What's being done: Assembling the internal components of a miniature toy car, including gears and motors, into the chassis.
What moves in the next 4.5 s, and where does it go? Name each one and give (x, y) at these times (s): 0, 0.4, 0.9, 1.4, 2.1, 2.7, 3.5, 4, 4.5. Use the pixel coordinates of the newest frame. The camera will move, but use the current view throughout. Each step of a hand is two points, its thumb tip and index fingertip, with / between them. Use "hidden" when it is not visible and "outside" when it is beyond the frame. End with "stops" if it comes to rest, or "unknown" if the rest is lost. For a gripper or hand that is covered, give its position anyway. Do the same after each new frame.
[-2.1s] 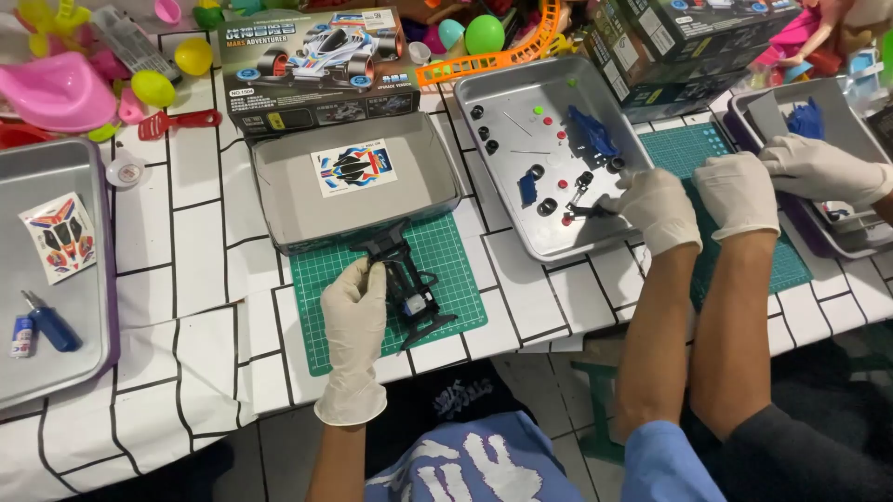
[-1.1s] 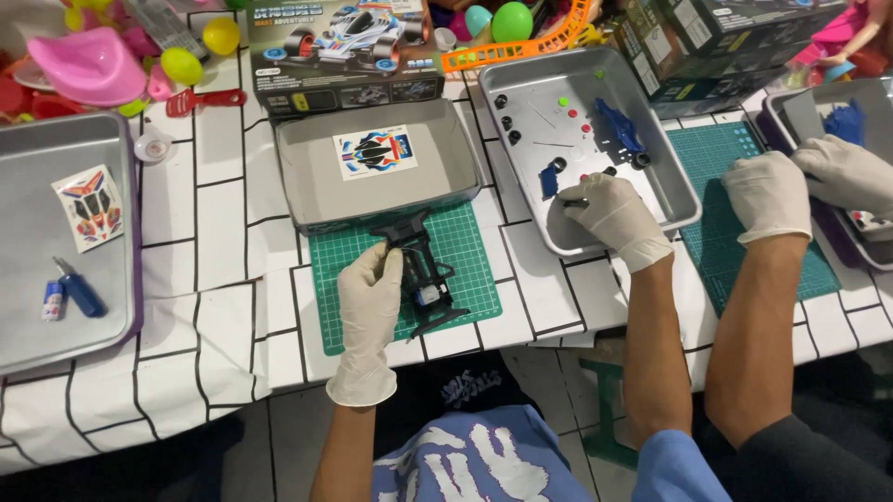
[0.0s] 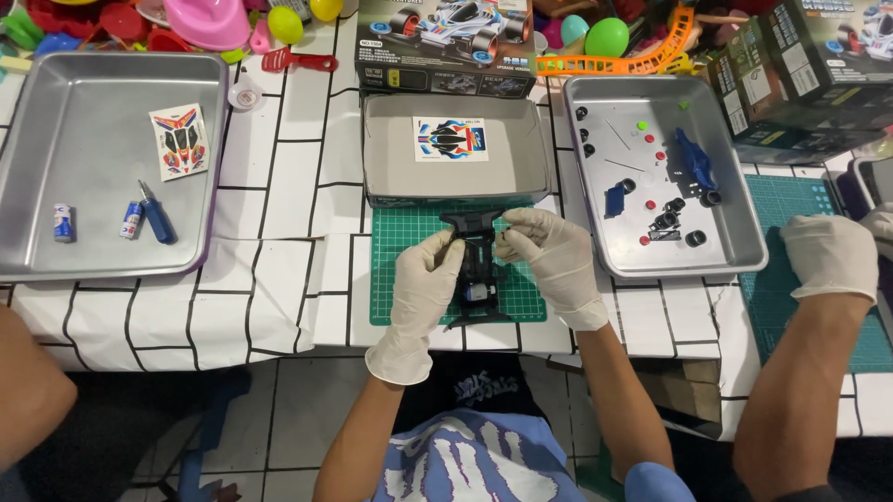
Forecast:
right hand: (503, 233)/(501, 214) (500, 242)/(500, 218) (503, 235)/(494, 218) (508, 238)/(509, 230) (488, 241)/(481, 239) (492, 244)/(483, 240) (481, 244)/(492, 245) (481, 244)/(484, 245) (490, 234)/(503, 249)

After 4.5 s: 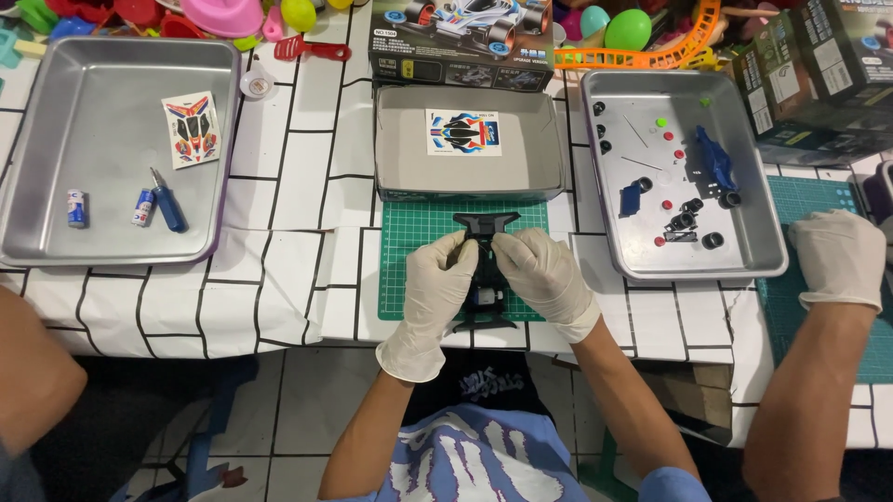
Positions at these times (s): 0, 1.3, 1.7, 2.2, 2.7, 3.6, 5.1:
black plastic gear cover: (681, 237) (681, 237) (681, 237) (681, 237) (685, 234) (690, 231) (485, 240)
right hand: (501, 232)/(514, 247) (535, 238)/(551, 214) (494, 246)/(517, 204) (492, 237)/(504, 205) (695, 237)/(699, 221) (682, 239)/(696, 230) (493, 247)/(494, 230)

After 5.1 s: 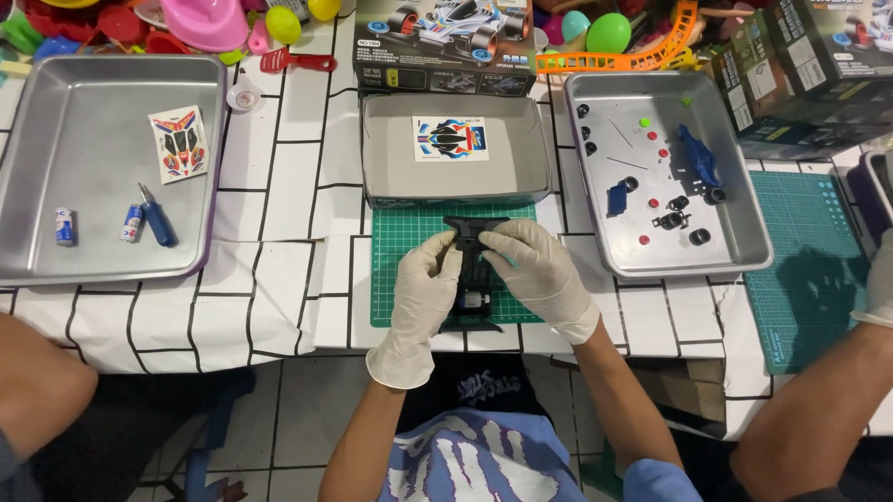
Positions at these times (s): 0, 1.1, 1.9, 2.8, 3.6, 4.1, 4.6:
black toy car chassis: (473, 272) (475, 275) (471, 276) (491, 284) (457, 270) (462, 262) (472, 252)
small black plastic clip: (659, 222) (659, 222) (659, 222) (659, 222) (659, 222) (663, 218) (617, 225)
left hand: (455, 246)/(465, 236) (460, 244)/(467, 243) (460, 241)/(466, 234) (479, 279)/(490, 275) (434, 246)/(439, 259) (444, 253)/(433, 226) (466, 264)/(446, 227)
right hand: (483, 251)/(483, 233) (504, 245)/(500, 235) (489, 243)/(484, 256) (503, 274)/(508, 281) (687, 225)/(679, 220) (662, 222)/(662, 217) (636, 216)/(636, 199)

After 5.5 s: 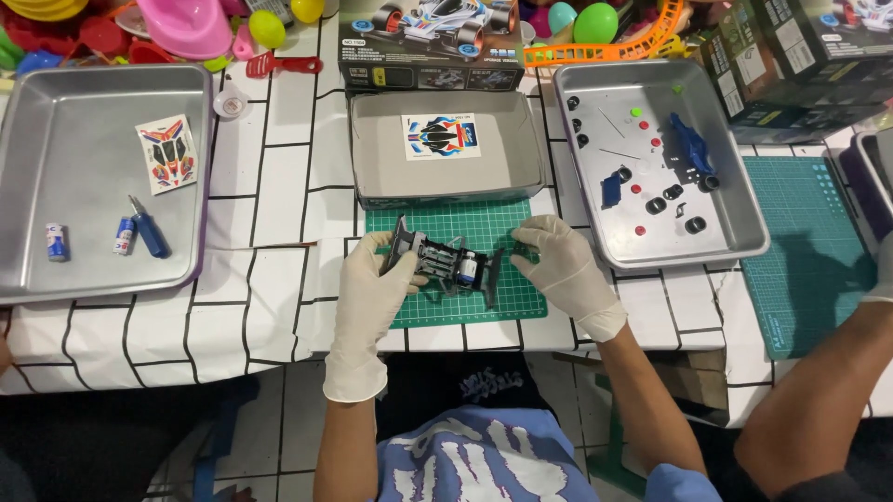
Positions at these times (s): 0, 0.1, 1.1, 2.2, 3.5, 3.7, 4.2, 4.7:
black toy wheel: (695, 224) (695, 224) (695, 224) hidden hidden (739, 186) (687, 166) (600, 134)
left hand: (414, 257)/(407, 241) (408, 256)/(403, 238) (414, 259)/(408, 249) (426, 279)/(400, 246) (401, 273)/(393, 248) stops
right hand: (514, 259)/(514, 233) (516, 260)/(516, 231) (444, 271)/(444, 228) (677, 180)/(676, 173) (672, 166)/(667, 155) (721, 218)/(709, 213) (697, 171)/(657, 159) (594, 143)/(581, 129)

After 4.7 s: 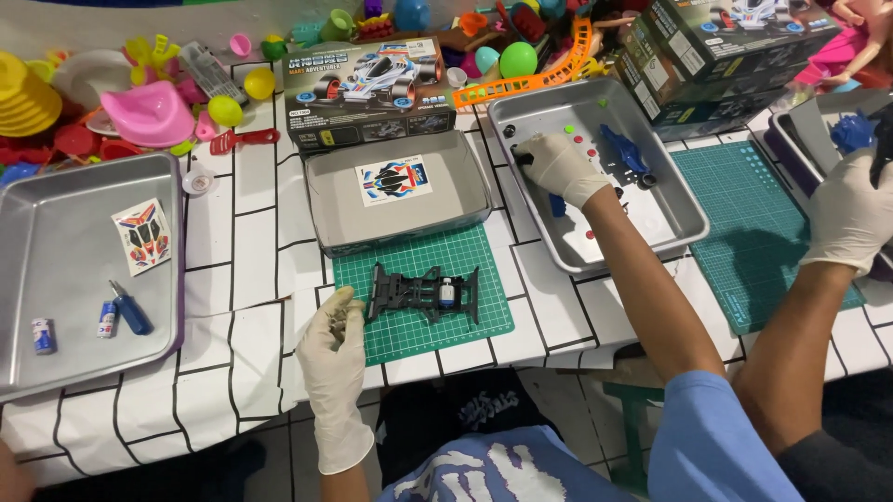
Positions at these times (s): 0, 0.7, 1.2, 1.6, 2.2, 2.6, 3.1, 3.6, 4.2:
black toy wheel: (523, 156) (406, 275) (404, 274) (411, 274) (421, 274) (417, 291) (424, 299) (466, 281) (606, 202)
left hand: (356, 309)/(349, 292) (408, 281)/(396, 255) (407, 284)/(397, 268) (416, 286)/(396, 268) (423, 291)/(408, 269) (437, 300)/(411, 278) (428, 302)/(418, 296) (413, 315)/(373, 272) (351, 343)/(367, 304)
right hand: (529, 163)/(515, 153) (415, 275)/(406, 264) (412, 286)/(407, 262) (415, 286)/(411, 261) (426, 282)/(425, 259) (423, 297)/(415, 268) (425, 313)/(421, 293) (477, 286)/(471, 263) (604, 207)/(602, 201)

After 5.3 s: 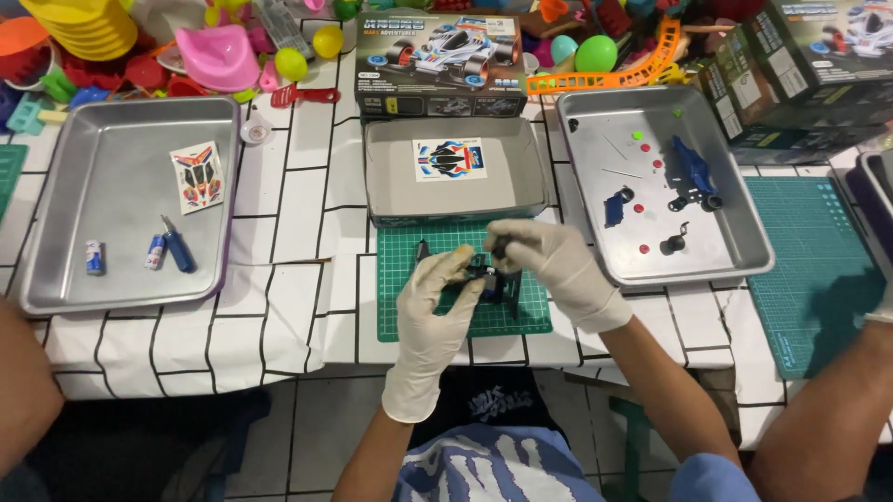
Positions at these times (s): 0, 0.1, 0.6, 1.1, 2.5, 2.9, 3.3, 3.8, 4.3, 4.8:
black toy wheel: (500, 248) (483, 261) (472, 268) (471, 276) (472, 280) (473, 292) (484, 299) (653, 222) (645, 216) hidden
left hand: (480, 278)/(468, 248) (480, 277)/(469, 253) (472, 279)/(461, 269) (465, 291)/(463, 276) (479, 293)/(461, 269) (479, 308)/(461, 284) (490, 309)/(472, 288) (425, 302)/(403, 268) (409, 297)/(391, 268) (405, 299)/(391, 272)
right hand: (503, 250)/(490, 227) (487, 262)/(473, 242) (474, 276)/(472, 253) (475, 284)/(473, 259) (472, 292)/(471, 258) (474, 300)/(473, 282) (484, 305)/(482, 290) (661, 221)/(648, 214) (655, 216)/(643, 210) (691, 181)/(675, 183)

